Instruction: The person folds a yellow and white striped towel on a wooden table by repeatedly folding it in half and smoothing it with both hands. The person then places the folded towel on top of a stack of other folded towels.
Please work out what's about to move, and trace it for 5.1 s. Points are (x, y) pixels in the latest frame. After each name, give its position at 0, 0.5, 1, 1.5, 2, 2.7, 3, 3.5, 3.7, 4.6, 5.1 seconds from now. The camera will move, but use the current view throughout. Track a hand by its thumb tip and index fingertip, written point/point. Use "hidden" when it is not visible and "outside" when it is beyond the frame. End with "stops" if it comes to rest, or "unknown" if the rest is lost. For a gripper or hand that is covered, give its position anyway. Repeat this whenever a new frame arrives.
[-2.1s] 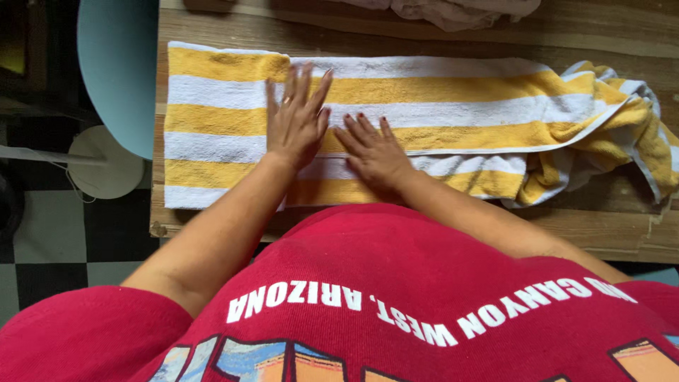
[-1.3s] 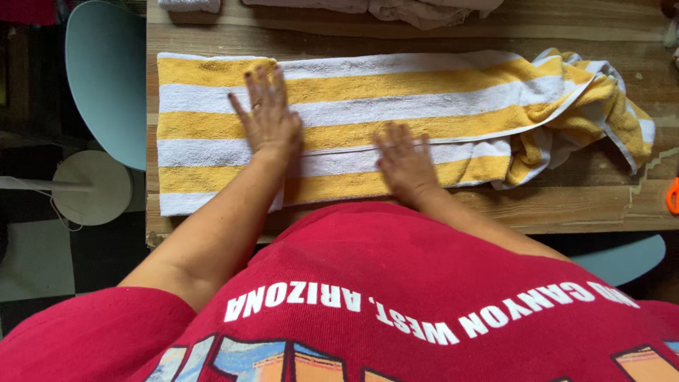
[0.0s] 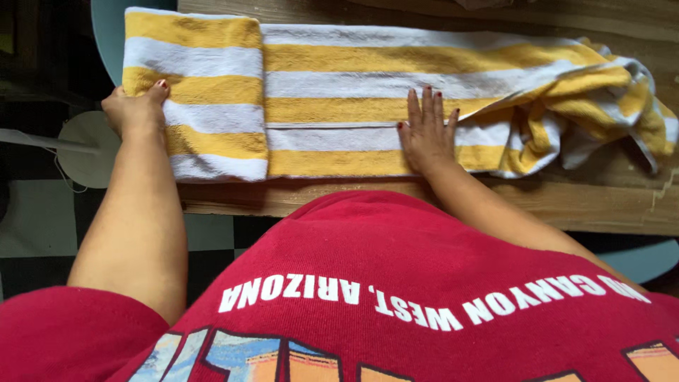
yellow and white striped towel: (377, 98) (383, 96) (379, 96) (378, 94) (388, 92) (390, 97) (395, 97) (388, 106) (390, 108) (391, 98) (391, 124)
left hand: (167, 83)/(147, 80) (311, 94)/(291, 51) (329, 123)/(316, 87) (327, 127)/(323, 92) (363, 155)/(364, 113) (356, 129)/(366, 117) (357, 163)/(374, 150) (339, 167)/(363, 156) (339, 177)/(359, 163) (329, 98)/(307, 51) (327, 64)/(323, 30)
right hand: (401, 124)/(413, 90) (458, 128)/(471, 104) (544, 111)/(576, 103) (582, 117)/(628, 97) (482, 96)/(465, 96) (516, 109)/(509, 98) (426, 148)/(428, 135) (489, 177)/(486, 168) (490, 181)/(489, 178) (487, 62)/(504, 36) (378, 84)/(372, 58)

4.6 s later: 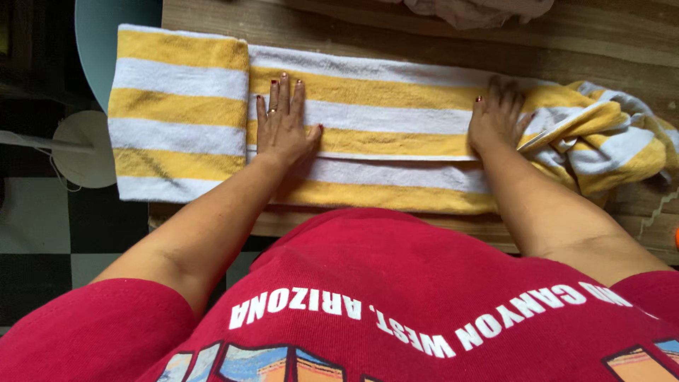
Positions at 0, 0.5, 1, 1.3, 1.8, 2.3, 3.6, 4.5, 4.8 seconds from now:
yellow and white striped towel: (382, 127) (381, 154) (369, 138) (363, 141) (381, 138) (379, 140) (400, 144) (446, 136) (449, 137)
left hand: (320, 126)/(299, 80) (318, 94)/(315, 61) (264, 75)/(257, 59) (326, 97)/(313, 59) (307, 111)/(275, 79) (218, 106)/(197, 73) (283, 133)/(279, 114) (332, 128)/(317, 82) (326, 126)/(306, 83)
right hand: (477, 97)/(494, 72) (369, 114)/(364, 89) (464, 89)/(469, 73) (363, 96)/(366, 58) (467, 109)/(495, 87) (334, 167)/(326, 140) (319, 74)/(316, 71) (390, 116)/(390, 101) (390, 110)/(400, 97)

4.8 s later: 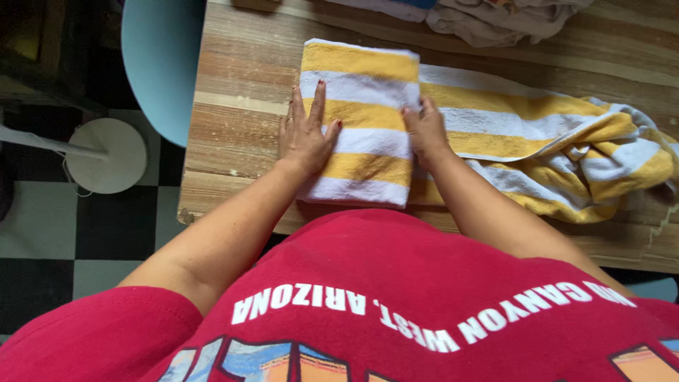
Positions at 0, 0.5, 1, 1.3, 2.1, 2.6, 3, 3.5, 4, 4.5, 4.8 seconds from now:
yellow and white striped towel: (462, 136) (462, 138) (457, 134) (453, 129) (456, 139) (453, 141) (453, 141) (466, 152) (466, 155) (465, 155) (447, 147)
left hand: (339, 124)/(320, 82) (341, 128)/(330, 88) (358, 185)/(347, 131) (352, 147)/(341, 109) (342, 131)/(329, 89) (339, 135)/(334, 99) (340, 136)/(337, 102) (338, 142)/(333, 107) (364, 184)/(365, 145) (318, 134)/(294, 124) (281, 115)/(276, 104)
right hand: (403, 108)/(412, 96) (398, 112)/(426, 82) (364, 127)/(366, 96) (349, 104)/(349, 72) (361, 146)/(366, 111) (355, 197)/(350, 149) (356, 196)/(350, 151) (358, 200)/(350, 156) (362, 172)/(378, 129) (377, 178)/(395, 133) (378, 159)/(382, 124)

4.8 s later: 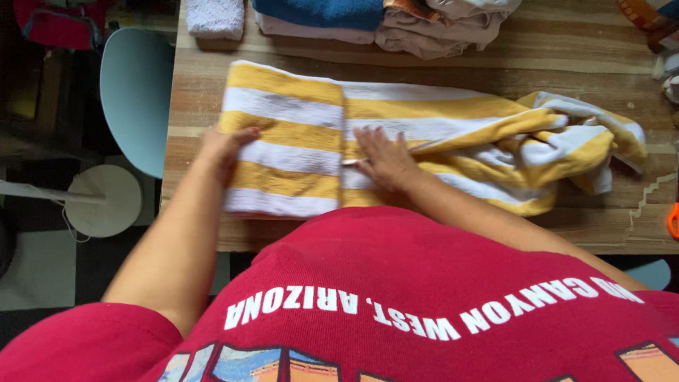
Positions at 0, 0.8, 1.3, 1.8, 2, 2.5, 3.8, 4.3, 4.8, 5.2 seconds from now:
yellow and white striped towel: (419, 143) (342, 135) (340, 133) (336, 132) (338, 129) (336, 133) (345, 142) (358, 160) (361, 149) (351, 155)
left hand: (259, 131)/(253, 121) (256, 130)/(250, 114) (333, 164)/(323, 159) (315, 162)/(312, 167) (330, 155)/(323, 154) (327, 157)/(315, 169) (333, 159)/(308, 172) (347, 193)/(322, 185) (353, 210)/(320, 175) (345, 212)/(313, 182)
right hand: (356, 163)/(357, 129) (397, 162)/(401, 144) (395, 139)/(401, 125) (396, 150)/(395, 138) (395, 152)/(399, 145) (382, 119)/(379, 116) (452, 134)/(454, 133) (472, 145)/(484, 132) (447, 151)/(496, 125) (378, 193)/(369, 153)

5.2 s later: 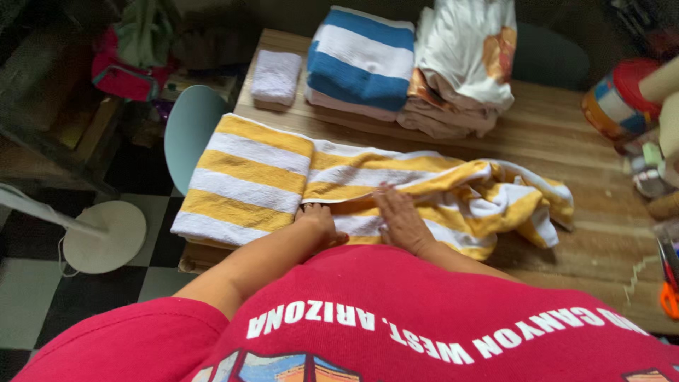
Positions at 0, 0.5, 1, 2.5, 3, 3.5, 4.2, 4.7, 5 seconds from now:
yellow and white striped towel: (361, 189) (349, 197) (343, 188) (342, 182) (370, 183) stops
left hand: (349, 239)/(323, 209) (345, 239)/(320, 203) (329, 210)/(311, 207) (329, 207)/(314, 194) (330, 207)/(312, 195) (332, 206)/(314, 189) (330, 205)/(312, 190) stops
right hand: (381, 226)/(377, 188) (416, 231)/(425, 211) (370, 231)/(364, 210) (526, 179)/(523, 181) (557, 185)/(560, 182) (453, 235)/(451, 219) (478, 196)/(479, 188) (492, 191)/(497, 183) (495, 180)/(520, 157)

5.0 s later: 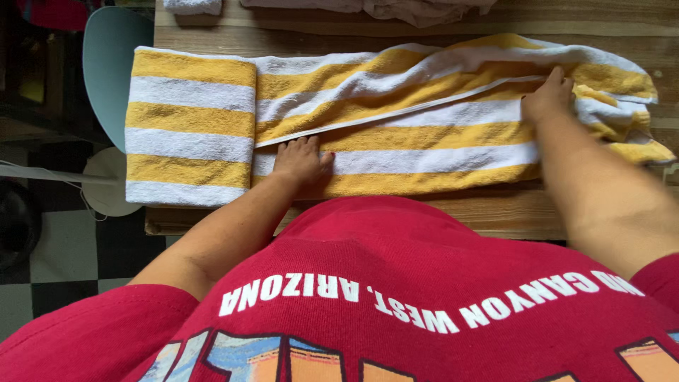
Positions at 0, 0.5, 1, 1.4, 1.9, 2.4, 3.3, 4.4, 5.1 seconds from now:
left hand: (333, 154)/(315, 140) (337, 152)/(316, 138) (335, 169)/(324, 135) (334, 172)/(329, 137) (336, 175)/(332, 141) (336, 172)/(333, 137) (296, 111)/(307, 122) (303, 135)/(305, 134) (282, 128)/(289, 141)
right hand: (528, 101)/(561, 67) (492, 158)/(505, 132) (575, 167)/(584, 178) (432, 140)/(437, 112) (485, 139)/(510, 117) (421, 146)/(426, 119) (491, 85)/(483, 89) (595, 157)/(626, 163) (537, 78)/(539, 66)

